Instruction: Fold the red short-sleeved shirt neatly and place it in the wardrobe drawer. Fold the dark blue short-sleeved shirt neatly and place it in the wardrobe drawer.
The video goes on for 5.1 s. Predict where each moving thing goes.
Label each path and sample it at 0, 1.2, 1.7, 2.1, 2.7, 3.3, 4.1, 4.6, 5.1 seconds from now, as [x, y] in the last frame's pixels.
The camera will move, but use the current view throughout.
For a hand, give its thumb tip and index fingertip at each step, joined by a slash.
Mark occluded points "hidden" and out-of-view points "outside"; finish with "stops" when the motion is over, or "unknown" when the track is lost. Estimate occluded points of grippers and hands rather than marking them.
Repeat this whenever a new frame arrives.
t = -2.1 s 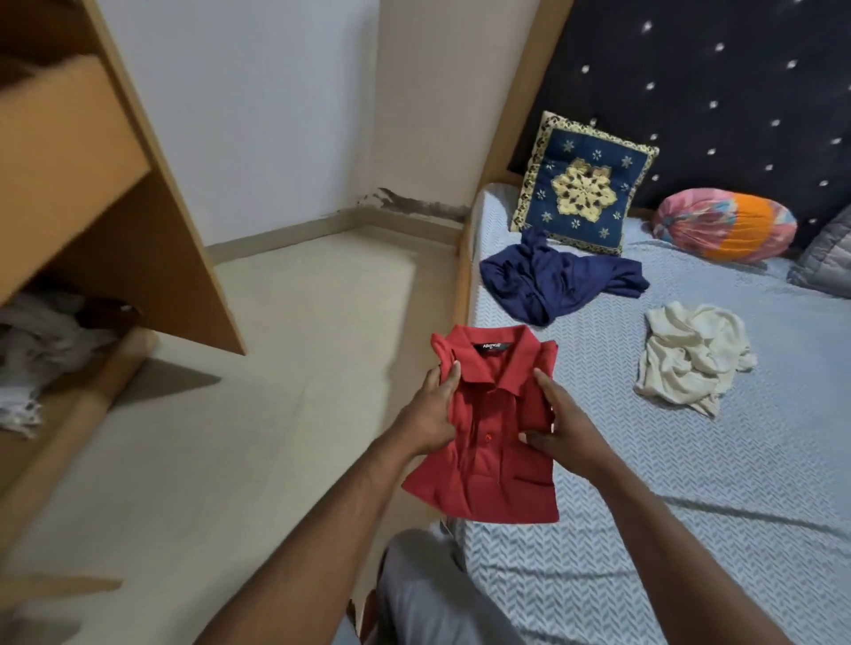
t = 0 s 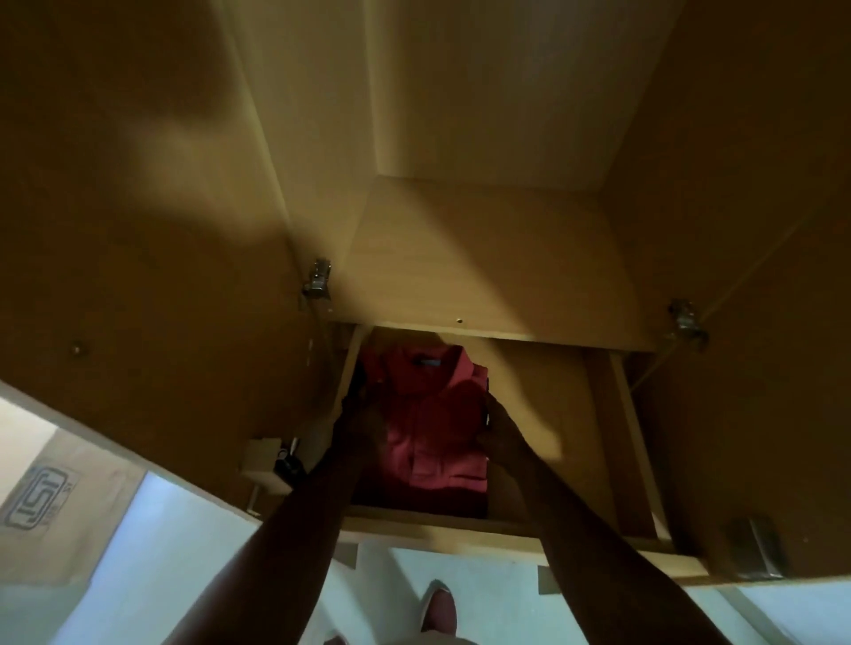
red short-sleeved polo shirt: [425, 428] [396, 455] [396, 455] hidden hidden hidden hidden hidden hidden
left hand: [384, 418]/[373, 400] outside outside outside outside outside outside outside outside
right hand: [467, 431]/[479, 393] outside outside outside outside outside outside outside outside

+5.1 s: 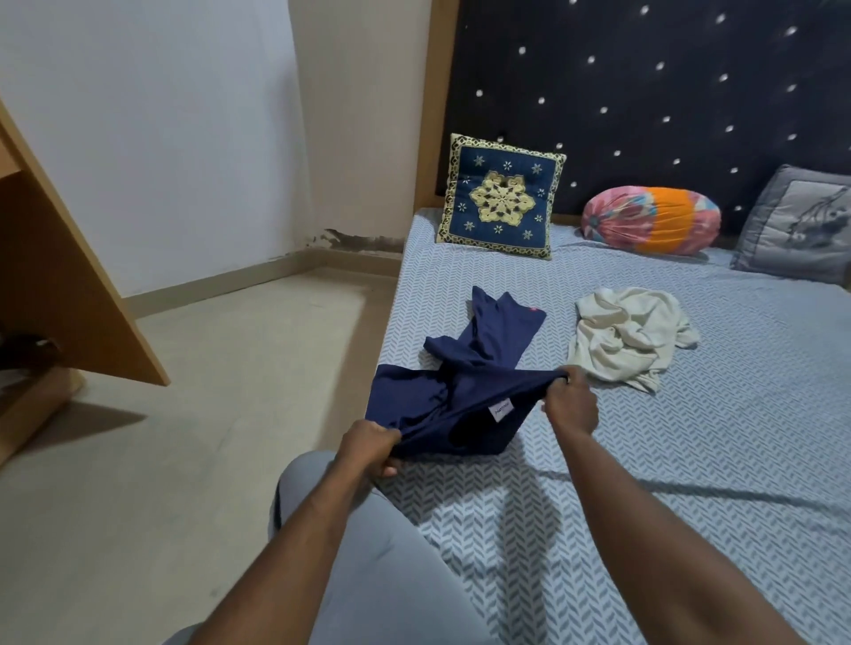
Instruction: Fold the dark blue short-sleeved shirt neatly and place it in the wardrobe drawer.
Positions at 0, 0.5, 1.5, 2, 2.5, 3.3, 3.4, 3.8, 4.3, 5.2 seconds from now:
dark blue short-sleeved shirt: [465, 386] [492, 407] [525, 421] [529, 431] [546, 433] [513, 410] [516, 411] [486, 436] [484, 456] [501, 437]
left hand: [398, 438]/[397, 446] [436, 446]/[434, 410] [511, 574]/[507, 566] [484, 459]/[498, 453] [547, 424]/[554, 418] [449, 354]/[452, 349] [445, 368]/[449, 360] [410, 500]/[418, 487] [393, 493]/[398, 498] [486, 502]/[491, 493]
right hand: [562, 383]/[555, 375] [498, 432]/[513, 430] [485, 454]/[514, 453] [532, 473]/[519, 474] [577, 386]/[555, 386] [617, 374]/[602, 382] [613, 365]/[611, 378] [490, 489]/[491, 466] [483, 484]/[481, 465] [558, 488]/[558, 476]

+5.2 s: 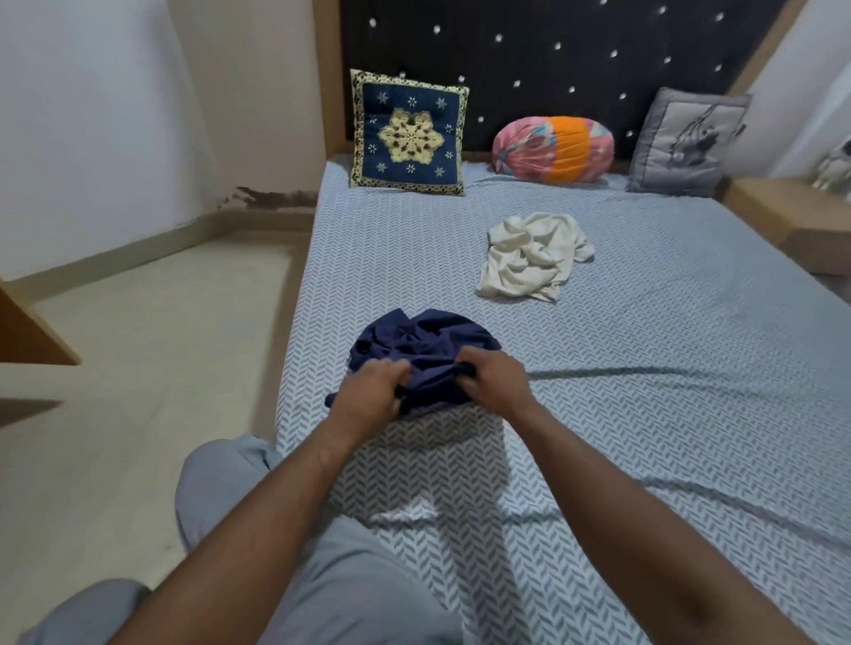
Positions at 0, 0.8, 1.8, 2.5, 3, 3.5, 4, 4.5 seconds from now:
dark blue short-sleeved shirt: [423, 356] [418, 378] [420, 381] [430, 385] [425, 360] [427, 391] [491, 144] [446, 311]
left hand: [395, 397]/[397, 387] [371, 439]/[348, 447] [361, 402]/[360, 412] [367, 414]/[371, 398] [303, 319]/[306, 316] [344, 402]/[341, 416] [310, 75]/[326, 42] [320, 385]/[330, 377]
right hand: [459, 377]/[459, 368] [418, 421]/[427, 400] [466, 426]/[459, 394] [520, 451]/[517, 422] [547, 343]/[548, 332] [548, 428]/[552, 442] [605, 127]/[617, 97] [537, 361]/[547, 353]

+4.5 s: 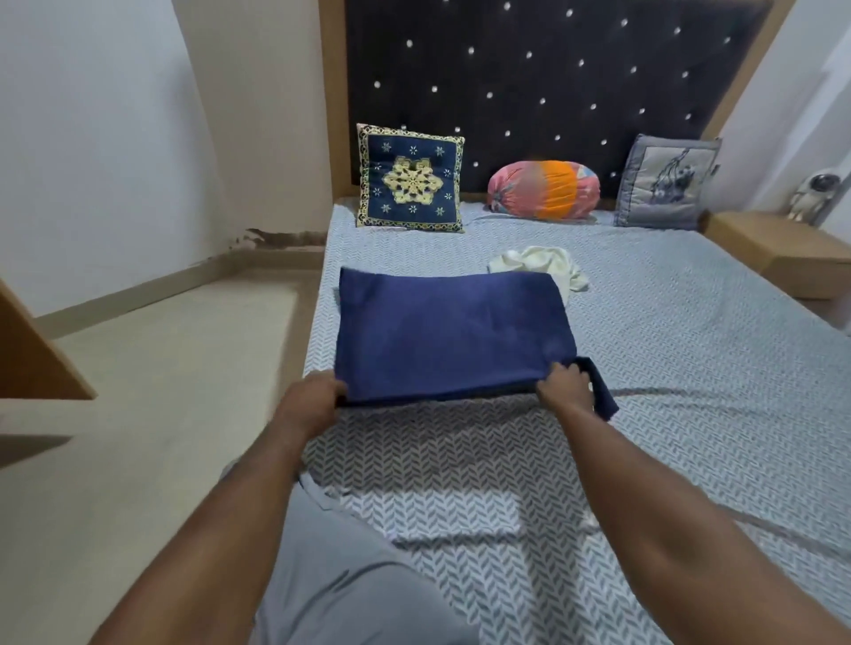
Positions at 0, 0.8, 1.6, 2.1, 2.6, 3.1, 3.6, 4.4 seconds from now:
dark blue short-sleeved shirt: [455, 335] [449, 417] [452, 406] [455, 404] stops
left hand: [338, 407]/[348, 400] [335, 531]/[336, 499] [438, 484]/[431, 437] [443, 482]/[427, 429] [447, 476]/[416, 417] [461, 439]/[445, 378] [462, 441]/[447, 373] [442, 401]/[431, 348]
right hand: [542, 381]/[550, 373] [562, 493]/[596, 481] [620, 468]/[629, 470] [643, 467]/[662, 473] [636, 440]/[650, 443] [607, 395]/[622, 403] [596, 370]/[607, 388] [584, 338]/[594, 339]

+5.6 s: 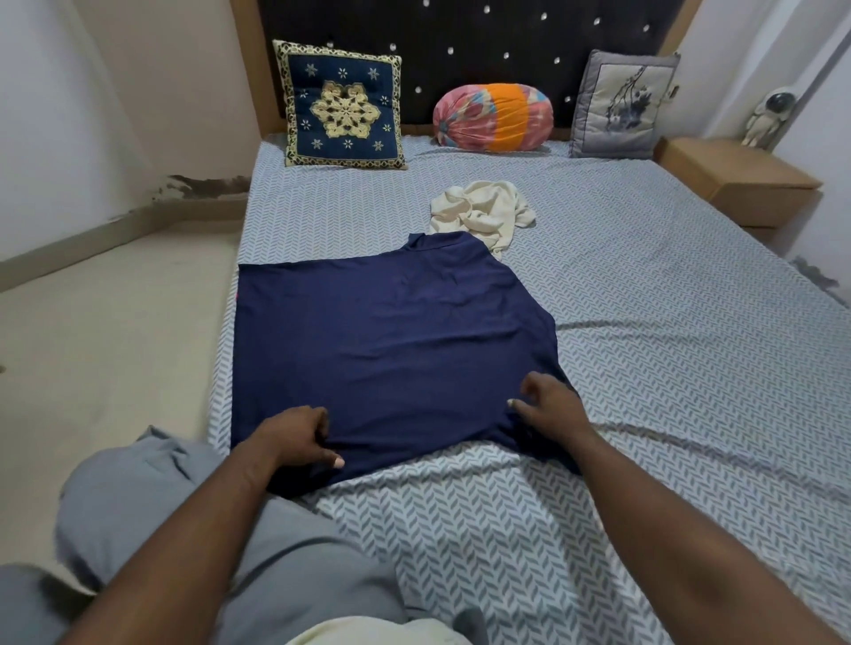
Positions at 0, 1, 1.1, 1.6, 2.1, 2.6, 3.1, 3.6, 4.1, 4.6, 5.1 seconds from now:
dark blue short-sleeved shirt: [396, 359] [393, 356] [391, 353] [386, 322] [390, 316] [388, 317] [385, 319] [385, 324] [383, 328] [382, 319] [378, 333]
left hand: [342, 462]/[319, 435] [263, 479]/[259, 455] [258, 464]/[256, 447] [239, 367]/[245, 356] [234, 359]/[235, 346] [377, 379]/[367, 351] [377, 378]/[363, 338] [377, 376]/[349, 333] [380, 373]/[348, 330] [312, 350]/[287, 353] [294, 291]/[281, 272]
right hand: [512, 405]/[528, 399] [479, 431]/[483, 428] [481, 415]/[487, 413] [456, 333]/[461, 332] [442, 328]/[448, 324] [463, 381]/[472, 370] [512, 266]/[520, 255] [543, 338]/[544, 339] [518, 347]/[521, 342] [473, 323]/[486, 317] [398, 270]/[402, 259]

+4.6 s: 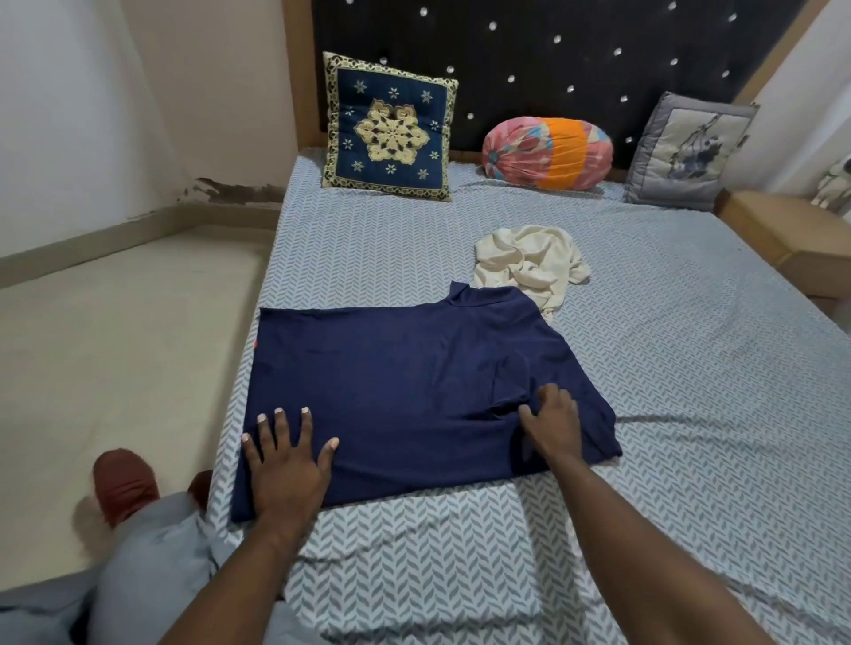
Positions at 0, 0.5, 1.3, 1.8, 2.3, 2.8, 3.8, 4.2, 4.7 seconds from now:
dark blue short-sleeved shirt: [419, 396] [409, 404] [412, 407] [423, 417] [427, 416] [417, 418] stops
left hand: [336, 436]/[305, 426] [320, 348]/[307, 321] [251, 353]/[273, 349] [233, 439]/[253, 429] [335, 397]/[335, 372] [387, 421]/[362, 375] [390, 422]/[364, 377] [390, 422]/[363, 377] [392, 423]/[364, 368]
right hand: [523, 410]/[539, 403] [437, 329]/[443, 314] [473, 334]/[472, 327] [487, 394]/[489, 389] [462, 372]/[486, 365] [528, 354]/[544, 340] [517, 340]/[520, 348] [564, 374]/[567, 375] [498, 373]/[497, 376]

